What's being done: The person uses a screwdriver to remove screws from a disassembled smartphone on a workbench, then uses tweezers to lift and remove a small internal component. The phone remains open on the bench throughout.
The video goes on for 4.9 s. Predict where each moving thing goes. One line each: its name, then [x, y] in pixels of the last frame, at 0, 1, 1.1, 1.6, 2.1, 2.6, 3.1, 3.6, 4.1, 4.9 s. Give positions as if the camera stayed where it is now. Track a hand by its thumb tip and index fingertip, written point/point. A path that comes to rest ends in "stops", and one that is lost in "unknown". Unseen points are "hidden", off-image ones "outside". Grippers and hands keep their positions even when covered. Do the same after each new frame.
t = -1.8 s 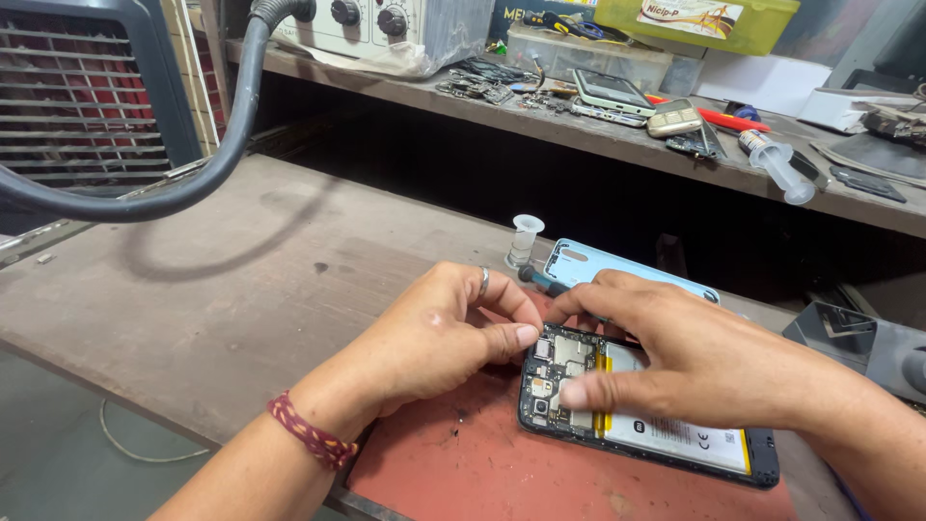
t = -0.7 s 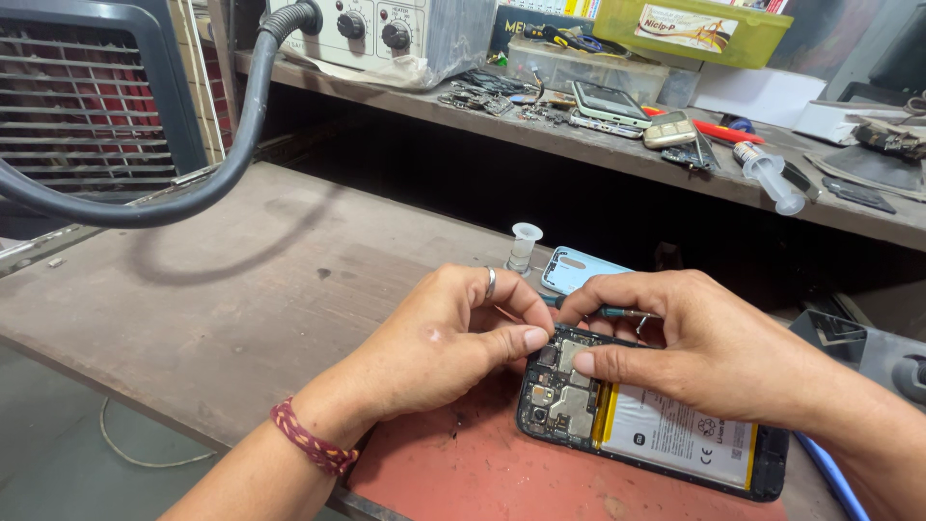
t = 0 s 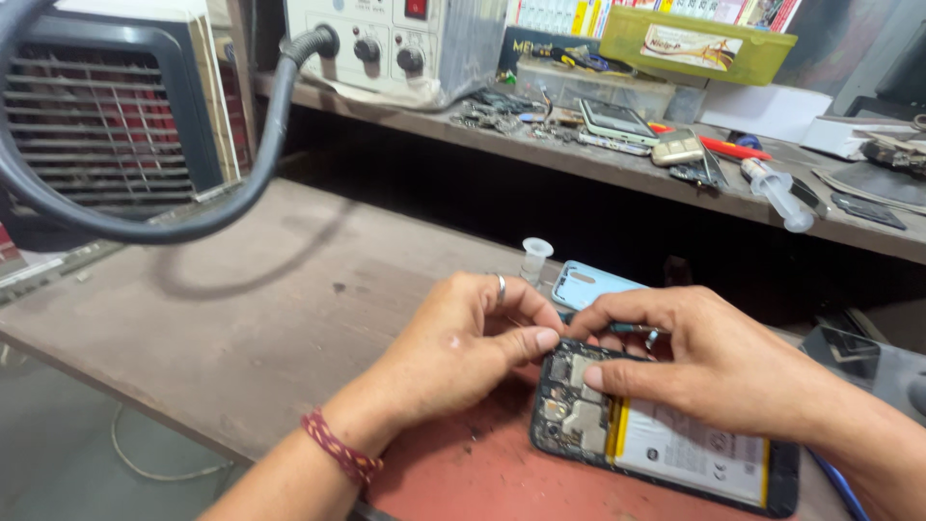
blue and black precision screwdriver: [629, 329] [626, 326] [625, 325] [625, 329] [628, 332] [613, 360] [611, 326] [609, 310] stops
left hand: [555, 337]/[556, 336] [558, 342]/[562, 343] [572, 344]/[572, 347] [570, 346]/[568, 346] [565, 349]/[564, 345] [555, 358]/[552, 363] [560, 360]/[558, 361] [549, 361]/[547, 364] [551, 368]/[549, 368] [553, 369]/[542, 367]
right hand: [588, 379]/[573, 354] [583, 377]/[581, 352] [582, 378]/[573, 355] [581, 377]/[566, 356] [578, 376]/[563, 351] [572, 388]/[560, 358] [601, 309]/[577, 327] [612, 313]/[579, 316] [603, 318]/[573, 316] [603, 317]/[575, 319]

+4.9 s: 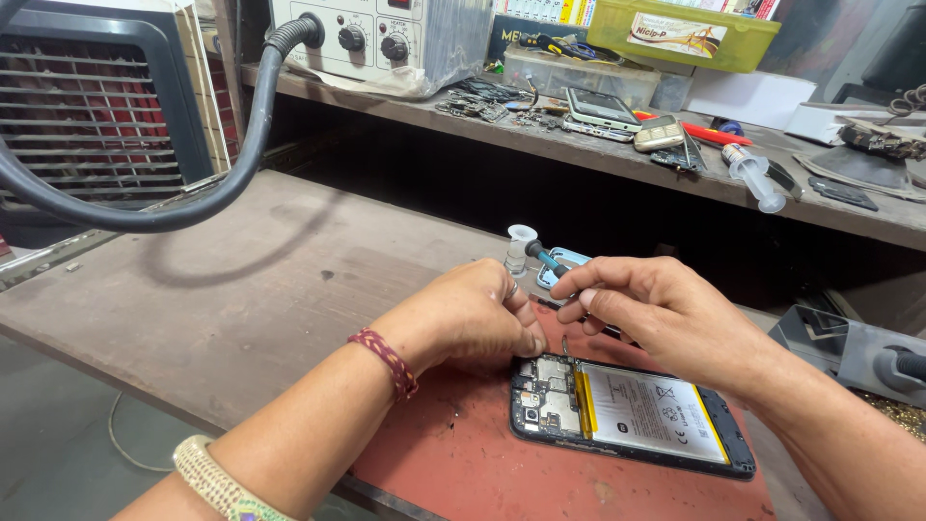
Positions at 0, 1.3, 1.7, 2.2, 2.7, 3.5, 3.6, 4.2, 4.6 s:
blue and black precision screwdriver: [583, 292] [572, 270] [572, 269] [572, 269] [572, 269] [579, 263] stops
right hand: [583, 297]/[558, 301] [573, 283]/[551, 269] [575, 285]/[554, 267] [577, 288]/[558, 272] [575, 284]/[563, 273] [579, 279]/[566, 267] [581, 279]/[566, 266] [581, 282]/[569, 269] [590, 275]/[578, 275]

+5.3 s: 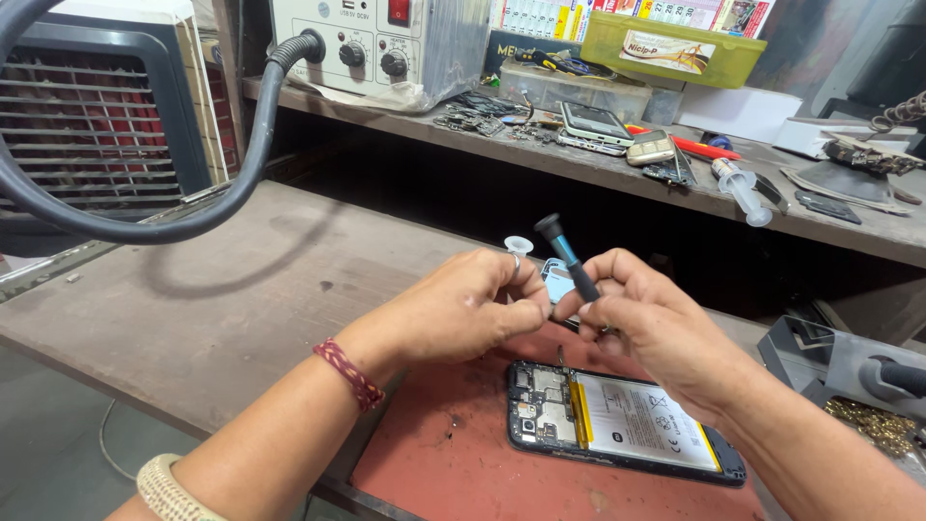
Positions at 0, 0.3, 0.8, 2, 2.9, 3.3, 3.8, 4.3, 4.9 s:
blue and black precision screwdriver: [584, 285] [595, 281] [612, 289] [584, 307] [573, 312] [581, 310] [580, 313] [576, 318] [572, 306]
left hand: [537, 314]/[526, 324] [549, 312]/[550, 325] [551, 304]/[543, 327] [525, 320]/[516, 330] [529, 315]/[521, 330] [524, 312]/[519, 336] [526, 320]/[522, 326] [526, 318]/[518, 331] [510, 377]/[504, 382]
right hand: [587, 306]/[577, 289] [566, 317]/[571, 297] [550, 314]/[552, 306] [534, 343]/[533, 338] [531, 324]/[536, 339] [529, 330]/[530, 331] [533, 320]/[539, 323] [531, 327]/[533, 336] [563, 292]/[539, 314]

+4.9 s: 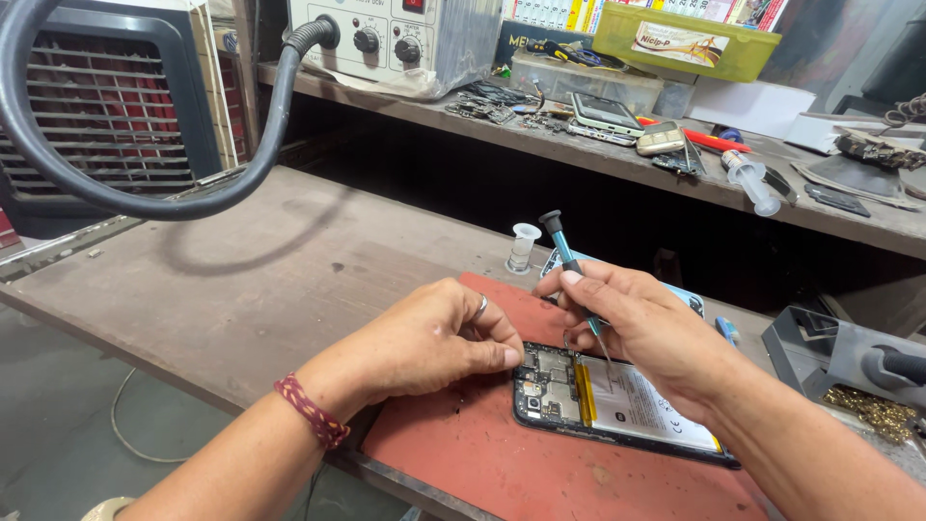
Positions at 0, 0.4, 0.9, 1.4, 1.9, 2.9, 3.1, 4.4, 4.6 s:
blue and black precision screwdriver: [579, 291] [578, 290] [574, 290] [577, 288] [574, 282] [573, 282] [570, 282] [557, 291] [559, 290]
left hand: [516, 358]/[511, 363] [515, 369]/[511, 370] [514, 374]/[508, 371] [511, 383]/[512, 374] [500, 380]/[508, 369] [497, 377]/[502, 378] [501, 379]/[507, 384] [509, 393]/[510, 388] [507, 393]/[512, 383]
right hand: [570, 277]/[546, 298] [568, 280]/[542, 299] [566, 281]/[540, 298] [566, 280]/[541, 297] [567, 277]/[543, 294] [561, 277]/[536, 293] [561, 278]/[535, 294] [542, 296]/[523, 299] [541, 298]/[527, 296]

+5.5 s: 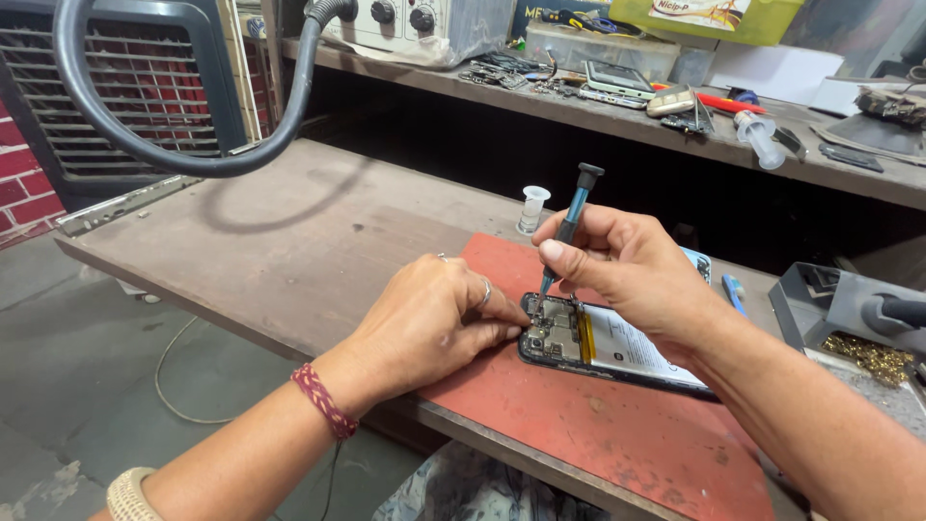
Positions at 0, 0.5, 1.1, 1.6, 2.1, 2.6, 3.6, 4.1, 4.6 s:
right hand: [547, 249]/[539, 246] [538, 254]/[532, 248] [541, 255]/[536, 250] [538, 269]/[535, 260] [535, 275]/[532, 265] [535, 274]/[530, 262] [534, 282]/[528, 266] [540, 278]/[535, 265] [536, 285]/[529, 271]

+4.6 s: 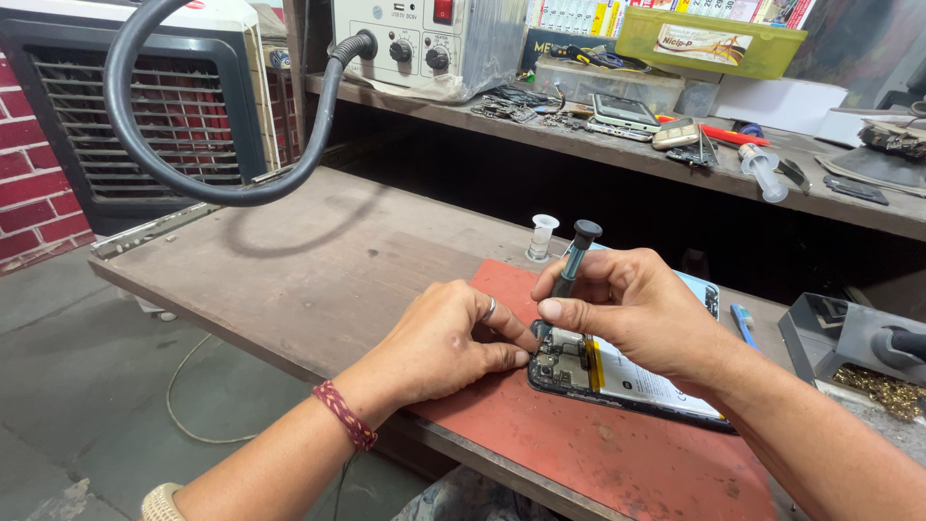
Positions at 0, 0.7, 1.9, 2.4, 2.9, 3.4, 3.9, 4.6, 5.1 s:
left hand: [520, 359]/[529, 346] [522, 356]/[527, 348] [524, 358]/[527, 348] [526, 358]/[528, 349] [523, 357]/[525, 348] [518, 352]/[524, 349] [519, 326]/[527, 326] [575, 255]/[563, 239] [564, 266]/[559, 251]

